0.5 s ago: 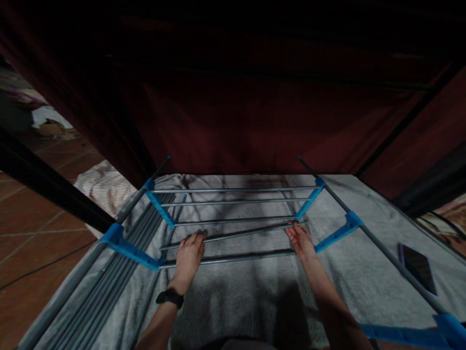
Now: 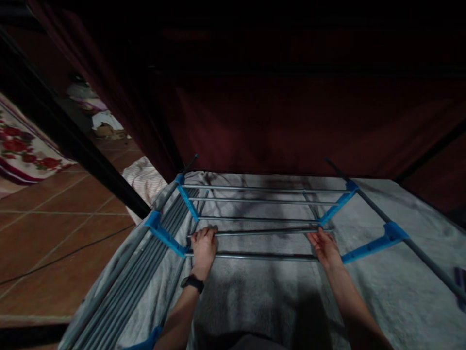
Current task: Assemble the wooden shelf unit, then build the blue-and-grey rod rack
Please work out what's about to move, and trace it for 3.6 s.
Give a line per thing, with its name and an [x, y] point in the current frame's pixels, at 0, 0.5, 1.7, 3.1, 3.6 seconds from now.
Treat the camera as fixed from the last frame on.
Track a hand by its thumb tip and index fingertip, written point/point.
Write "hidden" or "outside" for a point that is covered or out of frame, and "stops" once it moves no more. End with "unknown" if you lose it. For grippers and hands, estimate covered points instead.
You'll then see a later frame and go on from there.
left hand: [213, 238]/[217, 233] [205, 232]/[202, 226] [207, 228]/[205, 228] [202, 230]/[202, 230] [204, 231]/[202, 230]
right hand: [319, 230]/[324, 236] [319, 235]/[322, 234] [321, 240]/[322, 239] [319, 234]/[323, 238] [318, 233]/[322, 238]

